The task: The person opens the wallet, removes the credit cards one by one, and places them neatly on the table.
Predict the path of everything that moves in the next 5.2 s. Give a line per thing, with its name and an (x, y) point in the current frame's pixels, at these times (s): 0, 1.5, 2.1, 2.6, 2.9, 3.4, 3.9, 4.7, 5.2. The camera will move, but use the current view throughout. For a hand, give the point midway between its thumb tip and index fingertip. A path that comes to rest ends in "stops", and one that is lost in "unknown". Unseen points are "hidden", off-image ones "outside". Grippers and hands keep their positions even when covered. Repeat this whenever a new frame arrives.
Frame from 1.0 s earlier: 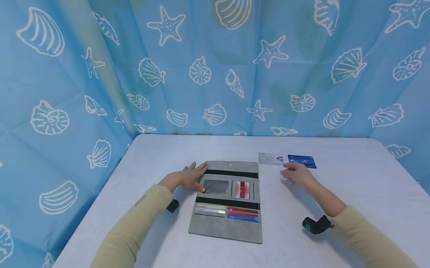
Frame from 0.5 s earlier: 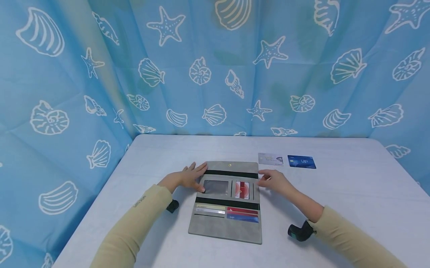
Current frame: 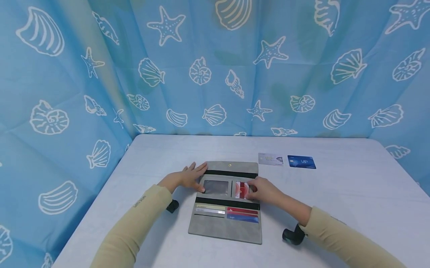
white card with red circles: (247, 191) (254, 191) (263, 190) (273, 186) (286, 177) (312, 157) (329, 150) (335, 161) (332, 162)
right hand: (246, 190) (262, 184) (273, 184) (284, 179) (297, 171) (324, 151) (341, 148) (347, 158) (342, 159)

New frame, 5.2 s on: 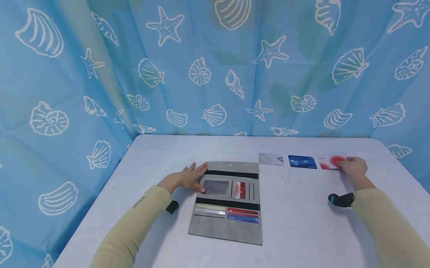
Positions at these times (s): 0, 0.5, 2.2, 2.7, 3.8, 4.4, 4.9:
right hand: (343, 159) (339, 163) (329, 157) (295, 159) (250, 179) (242, 188) (244, 187)

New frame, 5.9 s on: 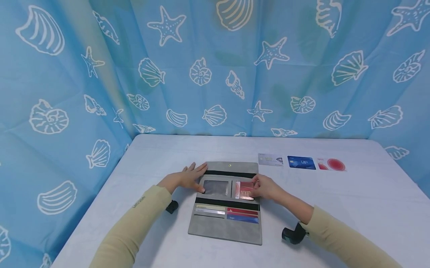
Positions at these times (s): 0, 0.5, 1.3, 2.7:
dark red VIP card: (247, 191) (252, 191) (265, 184) (321, 155)
right hand: (252, 187) (261, 186) (277, 178) (333, 152)

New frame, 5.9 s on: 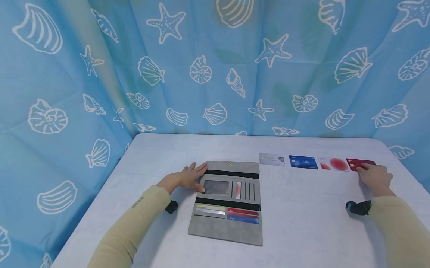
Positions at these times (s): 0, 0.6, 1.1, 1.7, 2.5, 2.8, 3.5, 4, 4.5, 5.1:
right hand: (361, 166) (357, 170) (358, 170) (359, 170) (310, 161) (283, 167) (258, 173) (245, 181) (239, 189) (240, 184)

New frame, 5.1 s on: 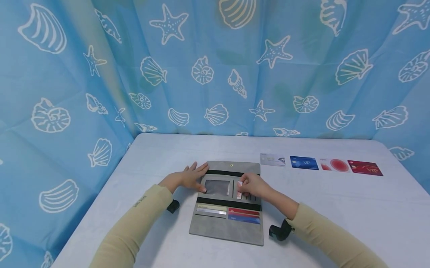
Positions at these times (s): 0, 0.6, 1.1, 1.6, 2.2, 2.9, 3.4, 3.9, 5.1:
white card with red circles: (240, 190) (246, 191) (255, 189) (271, 180) (276, 177) stops
right hand: (241, 184) (252, 184) (266, 182) (281, 174) (287, 171) (286, 169) (284, 170) (283, 172) (291, 174)

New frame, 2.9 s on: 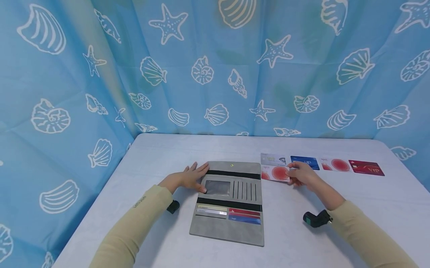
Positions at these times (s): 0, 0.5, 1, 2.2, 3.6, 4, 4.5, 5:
right hand: (287, 169) (285, 171) (284, 172) (292, 174) (256, 211) (256, 217) stops

